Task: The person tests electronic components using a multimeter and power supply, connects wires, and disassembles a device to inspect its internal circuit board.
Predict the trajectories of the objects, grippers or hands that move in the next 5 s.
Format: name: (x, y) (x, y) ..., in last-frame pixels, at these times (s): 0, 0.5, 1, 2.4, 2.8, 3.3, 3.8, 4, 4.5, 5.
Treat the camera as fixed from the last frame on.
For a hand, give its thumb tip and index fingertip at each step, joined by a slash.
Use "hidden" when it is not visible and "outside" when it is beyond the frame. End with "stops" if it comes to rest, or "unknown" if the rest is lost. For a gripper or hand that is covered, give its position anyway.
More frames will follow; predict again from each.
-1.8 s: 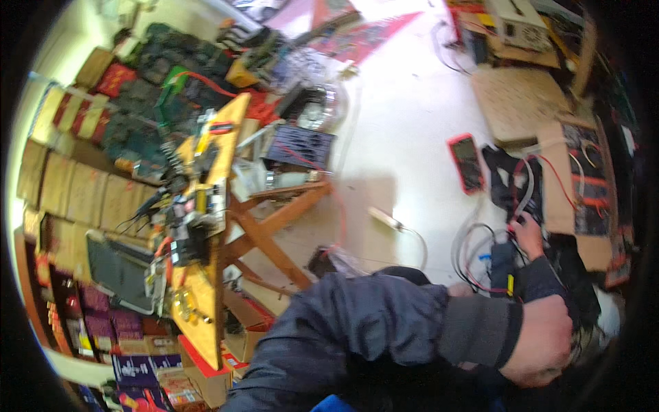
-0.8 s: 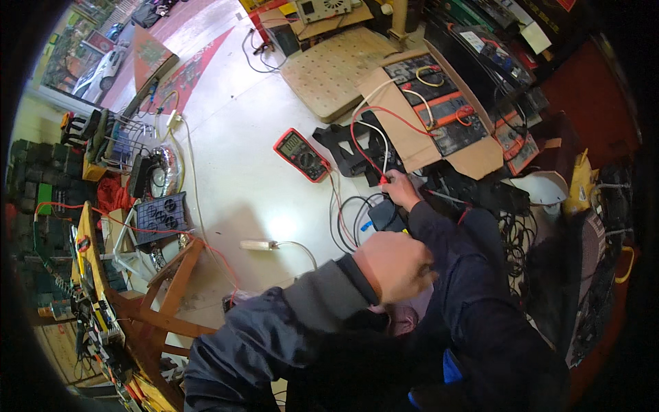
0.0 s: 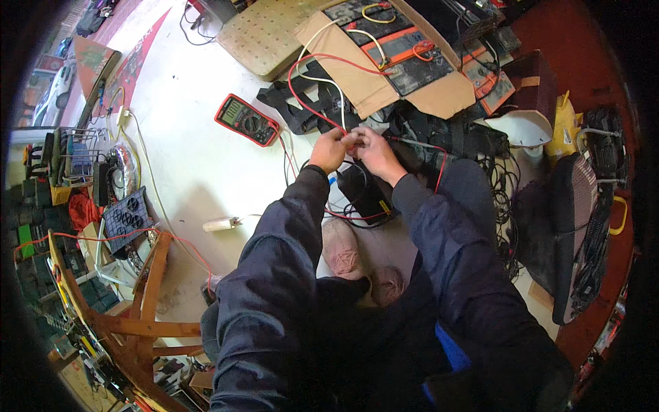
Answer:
red connector with red and white wires: (346, 137) (341, 137) (341, 137) (340, 133) (330, 126) (301, 132) (312, 135) stops
black battery charger with cable: (362, 193) (366, 194) (369, 194) (369, 194) (369, 194) (369, 193) (364, 184) (390, 167) (401, 155) (363, 185)
left hand: (355, 135)/(351, 140) (349, 138)/(346, 142) (348, 135)/(350, 140) (349, 131)/(346, 138) (328, 113)/(333, 121) (296, 119)/(301, 121) (278, 157)/(278, 161) (286, 163)/(286, 170) (265, 140)/(265, 138) (249, 151)/(232, 112)
right hand: (348, 148)/(349, 135) (350, 151)/(346, 144) (349, 153)/(349, 145) (350, 150)/(349, 144) (375, 139)/(380, 130) (373, 181)/(376, 150) (361, 199)/(373, 153) (388, 178)/(403, 134) (408, 168)/(414, 140) (343, 150)/(338, 132)

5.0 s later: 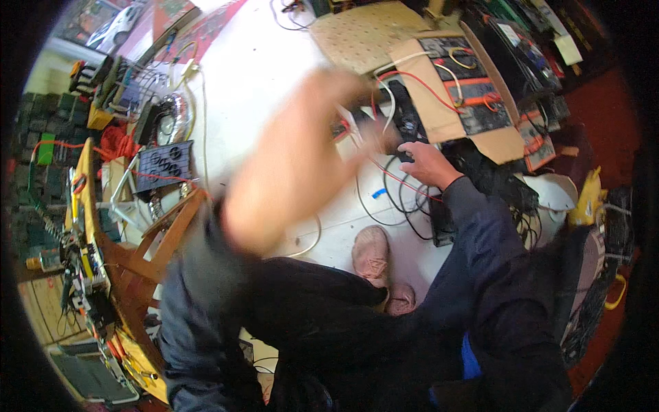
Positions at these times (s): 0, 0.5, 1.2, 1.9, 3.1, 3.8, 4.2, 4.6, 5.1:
left hand: (370, 132)/(359, 97) (411, 234)/(406, 220) outside (52, 275)/(63, 264) (30, 119)/(33, 120) (55, 59)/(59, 62) (59, 53)/(63, 57) (54, 70)/(57, 73) (59, 55)/(62, 58)
right hand: (403, 166)/(403, 149) (349, 118)/(327, 104) (373, 394)/(364, 353) (439, 3)/(437, 14) outside outside outside outside (108, 49)/(112, 49)

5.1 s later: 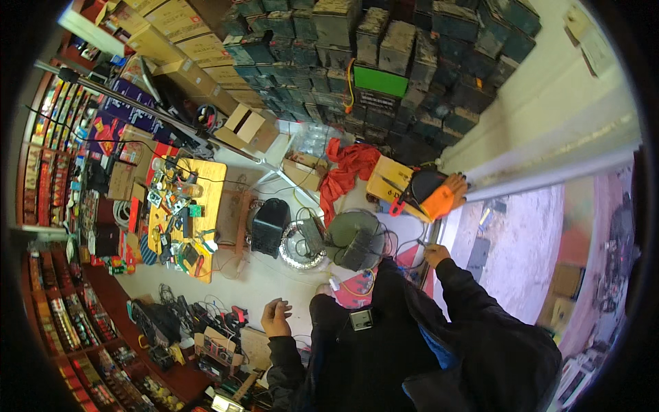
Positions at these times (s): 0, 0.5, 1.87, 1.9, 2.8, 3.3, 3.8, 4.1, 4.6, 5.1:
orange connector with red and yellow wires: (348, 108) (348, 108) (348, 108) (348, 108) (359, 151) (358, 168) (379, 134) (351, 153) hidden hidden
black plug with thin cord: hidden hidden hidden hidden (345, 150) (350, 166) (340, 187) (319, 217) (318, 359) (367, 386)
left hand: (278, 302)/(279, 298) (303, 292)/(304, 290) (339, 320)/(340, 320) (341, 320)/(342, 320) (360, 139)/(351, 136) (359, 161)/(353, 165) (348, 186)/(342, 190) (325, 212)/(324, 219) (308, 354)/(319, 354) (357, 387)/(367, 382)
right hand: (423, 251)/(422, 252) (415, 219)/(420, 221) (351, 96)/(355, 99) (348, 93)/(351, 95) (369, 86)/(356, 90) (343, 140)/(351, 150) (367, 122)/(370, 134) (366, 154)/(369, 160) (199, 126)/(193, 101) (149, 113)/(164, 115)

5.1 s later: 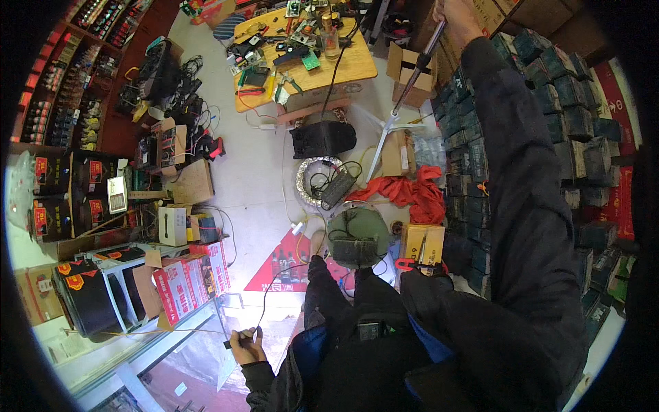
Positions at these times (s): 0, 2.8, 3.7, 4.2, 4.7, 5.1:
black plug with thin cord: (237, 340) (129, 292) (105, 200) (100, 168) (108, 109) (111, 100)
metal pole stand with white tripod base: (422, 62) (70, 181) (84, 77) (93, 51) (97, 50) (100, 49)
left hand: (230, 331)/(240, 337) (128, 282)/(134, 292) (106, 188)/(110, 194) (101, 158)/(105, 161) (110, 105)/(114, 103) (112, 96)/(117, 93)

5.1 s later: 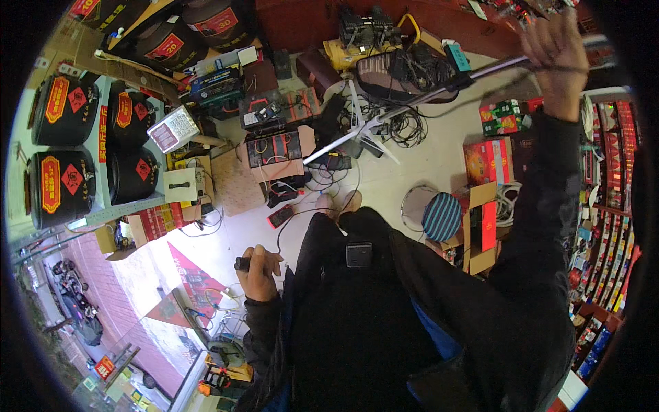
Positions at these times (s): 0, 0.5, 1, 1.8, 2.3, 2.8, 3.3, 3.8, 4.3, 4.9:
black plug with thin cord: (245, 264) (285, 259) (312, 262) (310, 260) (305, 264) (306, 265) (322, 262) (296, 278) (279, 295) (276, 287)
metal pole stand with white tripod base: (458, 80) (429, 35) (408, 31) (403, 27) (419, 50) (425, 55) (426, 49) (423, 67) (411, 69) (400, 69)
left hand: (258, 246)/(263, 264) (291, 237)/(301, 256) (316, 240)/(329, 258) (314, 239)/(327, 256) (309, 241)/(321, 258) (310, 242)/(322, 260) (324, 241)/(337, 258) (297, 258)/(310, 271) (278, 275)/(291, 285) (277, 269)/(290, 280)
right hand: (571, 25)/(564, 48) outside outside outside outside/(457, 1) outside/(469, 15) outside outside/(490, 10) outside/(472, 9) outside/(459, 10)

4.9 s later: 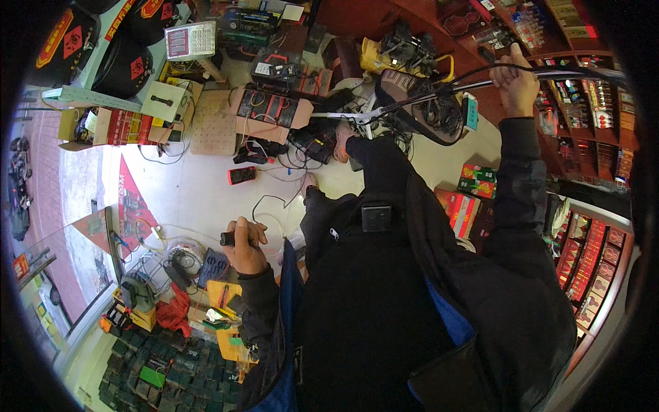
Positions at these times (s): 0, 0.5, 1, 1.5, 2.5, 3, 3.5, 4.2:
black plug with thin cord: (230, 239) (230, 252) (228, 254) (231, 248) (236, 251) (239, 246) (255, 252) (274, 246)
metal pole stand with white tripod base: (443, 92) (441, 92) (445, 96) (440, 92) (455, 102) (452, 81) (440, 59) (459, 60)
left hand: (239, 219)/(247, 237) (237, 233)/(246, 247) (234, 235)/(244, 250) (237, 228)/(247, 243) (243, 232)/(253, 249) (246, 226)/(255, 244) (261, 232)/(268, 252) (284, 226)/(290, 246)
right hand: (520, 49)/(518, 76) (516, 41)/(518, 70) (525, 46)/(523, 76) (511, 44)/(512, 72) (546, 49)/(541, 81) (521, 20)/(514, 35) outside/(495, 6) outside/(506, 8)

